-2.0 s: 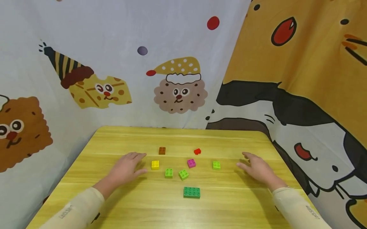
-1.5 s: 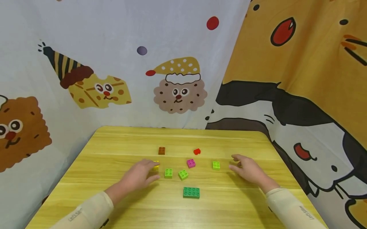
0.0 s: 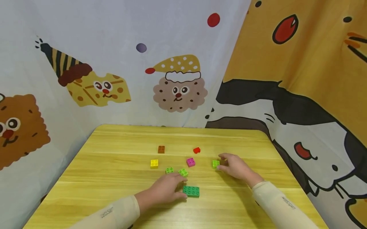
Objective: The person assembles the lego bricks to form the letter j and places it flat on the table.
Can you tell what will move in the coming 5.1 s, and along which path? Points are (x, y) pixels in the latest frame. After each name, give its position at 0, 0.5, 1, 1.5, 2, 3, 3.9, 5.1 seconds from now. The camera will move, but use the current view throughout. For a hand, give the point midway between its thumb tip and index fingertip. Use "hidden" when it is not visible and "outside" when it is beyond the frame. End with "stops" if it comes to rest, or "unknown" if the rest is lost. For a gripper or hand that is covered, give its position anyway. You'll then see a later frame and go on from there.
lime green square lego brick: (216, 164) (216, 164) (216, 164) (216, 164) (216, 164) (208, 172) (198, 186) (198, 186)
right hand: (219, 162) (217, 164) (217, 165) (217, 166) (214, 164) (205, 174) (195, 190) (195, 189)

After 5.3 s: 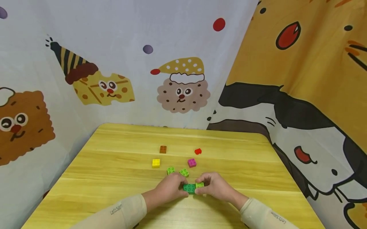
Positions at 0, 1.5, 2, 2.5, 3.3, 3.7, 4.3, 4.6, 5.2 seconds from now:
dark green long lego brick: (191, 188) (191, 189) (191, 189) (191, 189) (190, 188) (186, 181) stops
lime green square lego brick: (200, 186) (200, 185) (199, 186) (200, 185) (200, 185) (195, 177) stops
lime green square lego brick: (184, 173) (184, 173) (184, 173) (185, 172) (180, 179) (176, 176) stops
lime green square lego brick: (171, 170) (171, 170) (170, 166) (170, 162) stops
left hand: (189, 193) (186, 190) (182, 178) (187, 174) (184, 181) (180, 178) (182, 177) (183, 179) (183, 182)
right hand: (196, 188) (196, 189) (197, 189) (196, 189) (196, 188) (192, 181) stops

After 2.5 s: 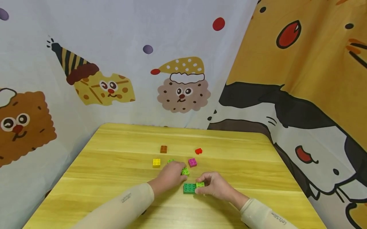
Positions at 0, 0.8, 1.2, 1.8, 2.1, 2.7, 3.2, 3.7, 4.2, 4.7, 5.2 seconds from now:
dark green long lego brick: (191, 188) (191, 188) (187, 181) stops
lime green square lego brick: (200, 185) (200, 184) (196, 177) stops
lime green square lego brick: (185, 172) (180, 179) stops
left hand: (187, 173) (184, 181) (181, 178) (183, 177) (183, 178) (183, 182) stops
right hand: (197, 188) (196, 188) (192, 181) (191, 179) (191, 179) (191, 179) (191, 179) (189, 179) (195, 175) (203, 165) (200, 163)

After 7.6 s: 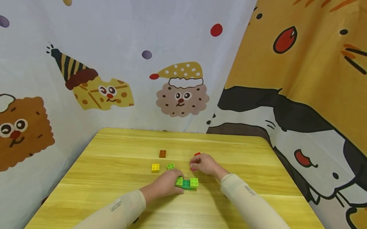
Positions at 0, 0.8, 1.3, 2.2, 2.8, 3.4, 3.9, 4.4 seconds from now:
magenta square lego brick: (192, 167) (196, 166) (196, 166) (204, 166) (202, 175) (198, 177) (196, 178) (195, 179)
right hand: (191, 165) (194, 169) (194, 169) (202, 167) (199, 177) (195, 180) (193, 181) (192, 181)

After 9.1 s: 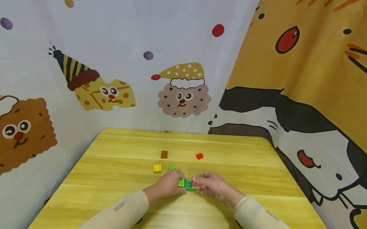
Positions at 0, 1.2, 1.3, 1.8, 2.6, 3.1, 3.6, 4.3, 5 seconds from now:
lime green square lego brick: (172, 167) (172, 167) (172, 167) (173, 168) (200, 168) (210, 174) (209, 172) (209, 173) (205, 169)
right hand: (194, 180) (189, 164) (184, 164) (173, 168) (199, 170) (211, 174) (210, 174) (210, 174) (205, 172)

